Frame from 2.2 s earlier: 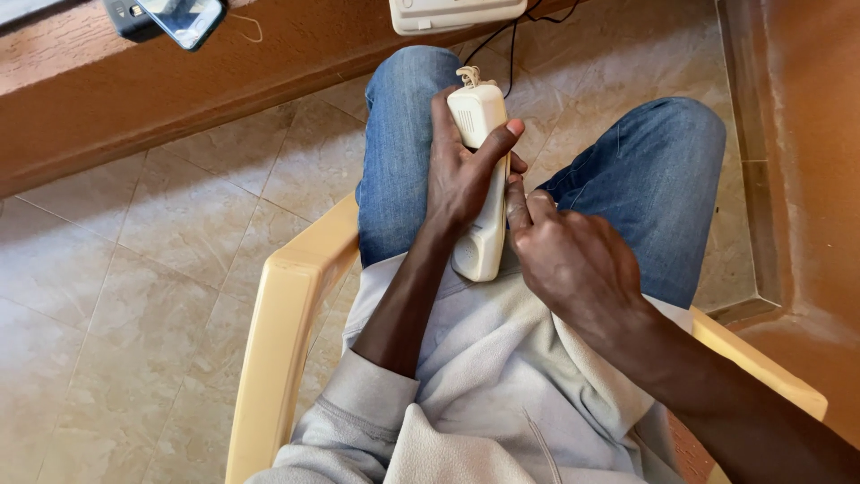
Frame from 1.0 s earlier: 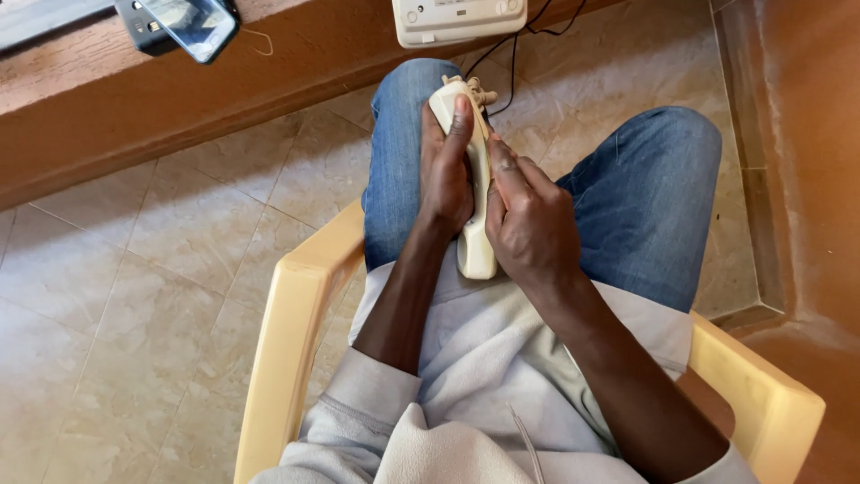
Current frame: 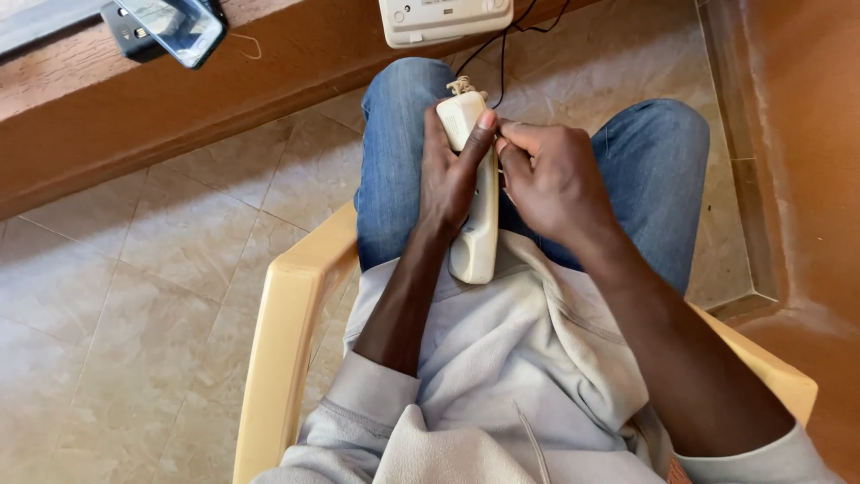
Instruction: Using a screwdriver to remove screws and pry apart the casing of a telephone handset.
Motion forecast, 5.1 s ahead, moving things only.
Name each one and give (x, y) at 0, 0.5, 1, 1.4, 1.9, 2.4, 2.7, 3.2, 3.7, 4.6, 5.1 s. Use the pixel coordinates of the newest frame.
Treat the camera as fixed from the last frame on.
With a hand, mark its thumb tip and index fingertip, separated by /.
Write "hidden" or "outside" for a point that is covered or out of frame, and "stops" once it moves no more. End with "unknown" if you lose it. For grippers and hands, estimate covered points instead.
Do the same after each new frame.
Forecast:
cream telephone handset: (485, 188) (484, 192) (479, 201) (482, 209) (483, 213) (479, 215) (476, 209) (481, 204) (477, 191) (519, 178) (603, 136)
small clear-handled screwdriver: hidden hidden hidden (515, 146) (514, 150) (513, 153) (516, 162) (528, 163) (522, 184) (561, 195) (694, 149)
left hand: (494, 115)/(467, 101) (465, 104)/(463, 106) (485, 97)/(472, 116) (512, 119)/(495, 129) (518, 130)/(502, 139) (503, 130)/(502, 132) (483, 119)/(480, 118) (469, 116)/(480, 118) (448, 98)/(471, 101) (493, 129)/(517, 112) (557, 171)/(556, 134)
right hand: (512, 141)/(494, 140) (518, 139)/(521, 171) (507, 158)/(493, 155) (529, 160)/(538, 191) (529, 163)/(548, 193) (526, 157)/(540, 185) (520, 166)/(495, 151) (538, 172)/(511, 146) (467, 183)/(493, 158) (516, 226)/(522, 148) (663, 129)/(666, 94)

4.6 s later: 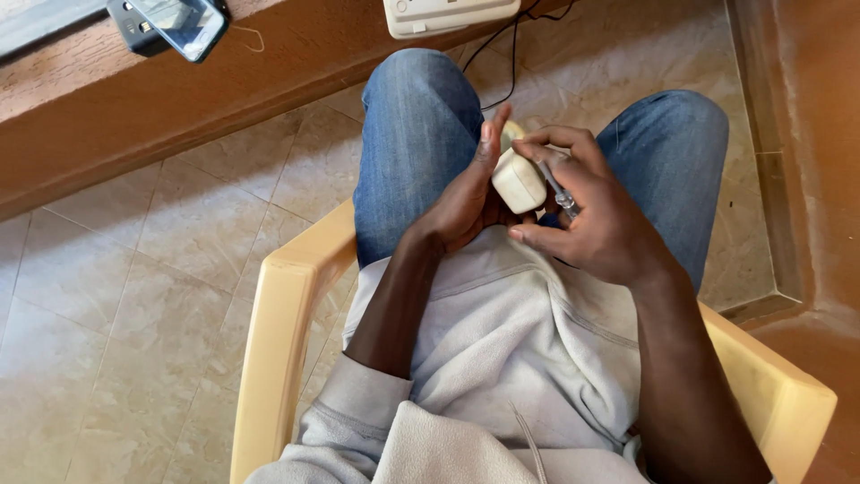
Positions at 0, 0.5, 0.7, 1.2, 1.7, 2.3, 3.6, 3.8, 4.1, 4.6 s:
cream telephone handset: (517, 175) (605, 131) (659, 120) (592, 119) (557, 91) (562, 91) (574, 91) (533, 116) (532, 128) (494, 150)
small clear-handled screwdriver: (559, 194) (701, 145) (764, 144) (688, 115) (646, 163) (648, 144) (656, 66) (596, 105) (596, 126) (556, 156)
left hand: (490, 124)/(519, 106) (555, 168)/(556, 129) (564, 171)/(564, 141) (524, 131)/(581, 165) (511, 120)/(555, 133) (515, 122)/(561, 142) (556, 161)/(548, 82) (537, 148)/(528, 83) (548, 158)/(531, 88) (463, 82)/(508, 103)
right hand: (512, 225)/(519, 144) (668, 124)/(674, 86) (798, 96)/(752, 125) (718, 47)/(669, 89) (639, 120)/(614, 117) (618, 113)/(609, 108) (629, 57)/(645, 2) (553, 134)/(570, 66) (561, 142)/(573, 76) (551, 157)/(537, 123)

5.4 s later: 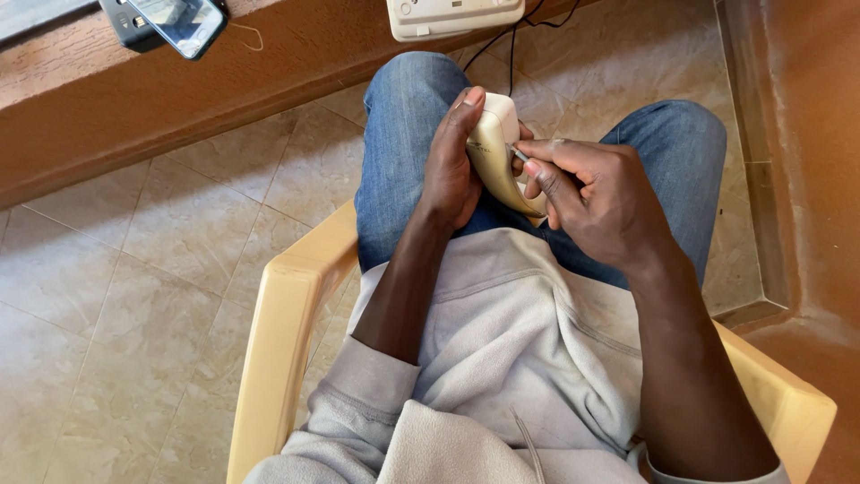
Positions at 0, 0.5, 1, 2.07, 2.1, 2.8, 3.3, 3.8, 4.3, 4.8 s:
cream telephone handset: (496, 161) (496, 160) (496, 168) (489, 177) (490, 175) (483, 182) (495, 186) (535, 161) (522, 150) (515, 145)
small clear-handled screwdriver: (529, 163) (526, 163) (516, 175) (514, 192) (517, 193) (498, 190) (556, 185) (623, 134) (610, 118) (614, 146)
left hand: (479, 94)/(492, 111) (484, 97)/(495, 119) (489, 111)/(497, 125) (493, 119)/(500, 120) (493, 117)/(499, 119) (489, 125)/(494, 128) (504, 146)/(525, 165) (541, 113)/(557, 148) (526, 106)/(545, 135) (508, 101)/(535, 128)
right hand: (532, 163)/(514, 153) (530, 163)/(513, 156) (521, 174)/(553, 208) (510, 169)/(519, 187) (510, 168)/(517, 191) (507, 188)/(514, 201) (519, 213)/(578, 189) (521, 184)/(588, 153) (506, 170)/(565, 139) (502, 169)/(566, 151)

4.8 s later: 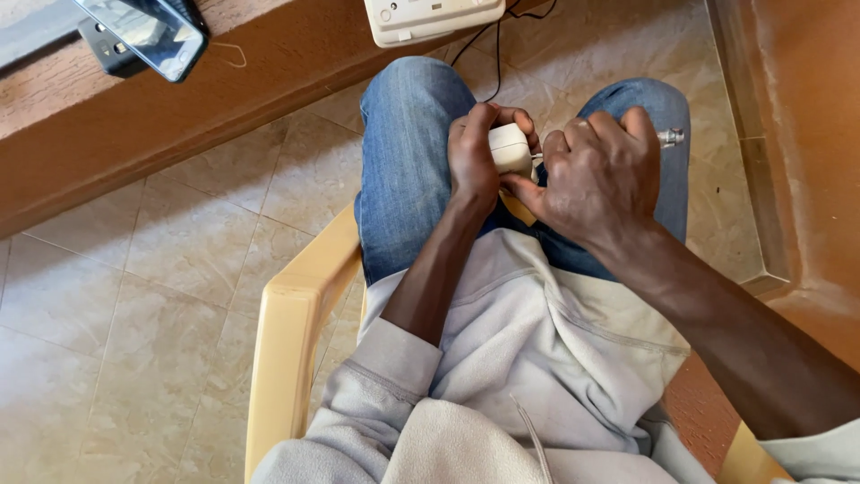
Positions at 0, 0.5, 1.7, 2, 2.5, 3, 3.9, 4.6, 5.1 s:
cream telephone handset: (509, 152) (511, 155) (508, 156) (513, 161) (512, 171) (521, 136) (563, 130) (556, 129) (512, 110)
small clear-handled screwdriver: (607, 147) (596, 138) (597, 143) (555, 160) (585, 144) (578, 143) (616, 118) (583, 120) (574, 133)
left hand: (499, 109)/(528, 134) (506, 111)/(537, 132) (499, 109)/(537, 132) (509, 93)/(546, 130) (456, 78)/(507, 130) (482, 69)/(522, 94) (575, 139)/(565, 65) (569, 133)/(554, 63) (508, 92)/(481, 43)
right hand: (497, 176)/(560, 155) (500, 174)/(562, 160) (512, 176)/(563, 162) (535, 169)/(586, 165) (551, 161)/(613, 167) (527, 171)/(546, 128) (585, 136)/(580, 70) (581, 134)/(568, 67) (554, 136)/(547, 88)

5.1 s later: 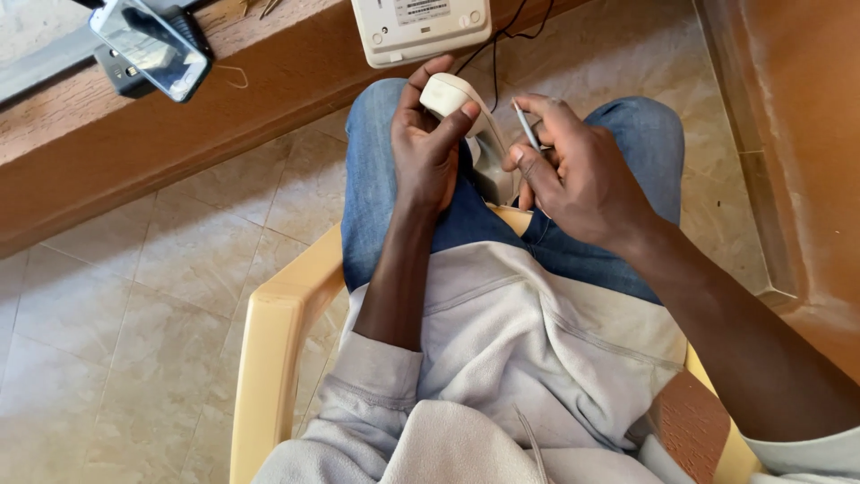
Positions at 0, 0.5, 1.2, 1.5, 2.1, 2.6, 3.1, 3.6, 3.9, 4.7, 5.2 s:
cream telephone handset: (481, 124) (487, 136) (496, 144) (500, 150) (513, 154) (496, 145) (492, 141) (475, 105) (492, 98) (475, 89) (454, 88)
small clear-handled screwdriver: (536, 145) (519, 144) (512, 133) (512, 130) (505, 123) (500, 118) (532, 142) (566, 168) (587, 184) (554, 217) (561, 194)
left hand: (475, 107)/(450, 62) (488, 121)/(458, 84) (494, 142)/(484, 100) (499, 148)/(497, 107) (516, 130)/(501, 100) (500, 131)/(485, 105) (500, 119)/(477, 97) (385, 71)/(395, 63) (428, 89)/(411, 40) (494, 124)/(503, 98) (459, 97)/(495, 115)
right hand: (516, 148)/(510, 103) (509, 143)/(499, 116) (535, 154)/(511, 120) (531, 158)/(514, 123) (546, 139)/(524, 140) (526, 143)/(507, 121) (528, 159)/(522, 139) (511, 175)/(537, 141) (569, 143)/(554, 141) (546, 168)/(516, 171) (515, 198)/(521, 159)

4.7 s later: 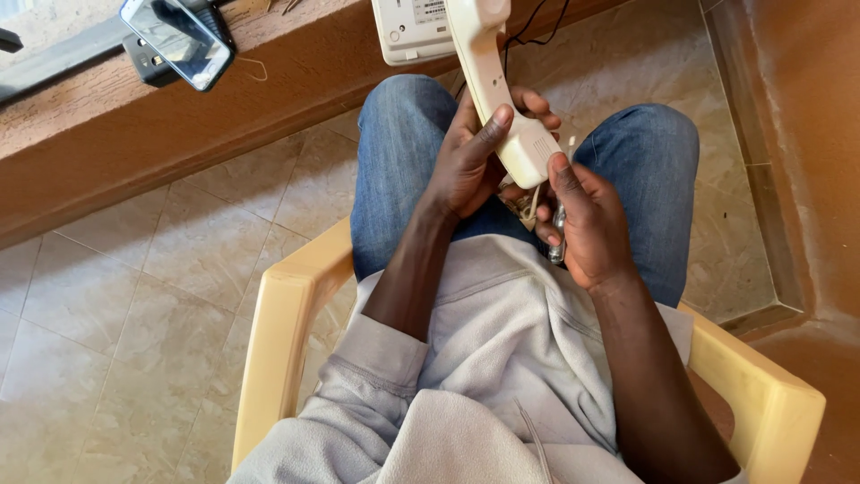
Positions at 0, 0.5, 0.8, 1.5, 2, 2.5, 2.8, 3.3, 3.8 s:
cream telephone handset: (489, 81) (469, 79) (467, 82) (452, 95) (455, 93) (441, 98) (437, 101) (442, 107) (445, 103)
small clear-handled screwdriver: (562, 208) (569, 185) (584, 175) (538, 153) (532, 135) (526, 165) (510, 192) (517, 203) (558, 197)
left hand: (506, 112)/(515, 91) (473, 86)/(508, 106) (448, 89)/(481, 61) (402, 97)/(470, 95) (396, 93)/(475, 97) (397, 91)/(462, 92) (408, 87)/(457, 94) (424, 86)/(462, 93) (440, 91)/(465, 93)
right hand: (555, 159)/(526, 164) (524, 188)/(531, 151) (529, 167)/(542, 148) (500, 138)/(496, 128) (485, 129)/(486, 119) (487, 157)/(485, 138) (479, 180)/(478, 171) (476, 194)/(479, 191) (510, 188)/(508, 184)

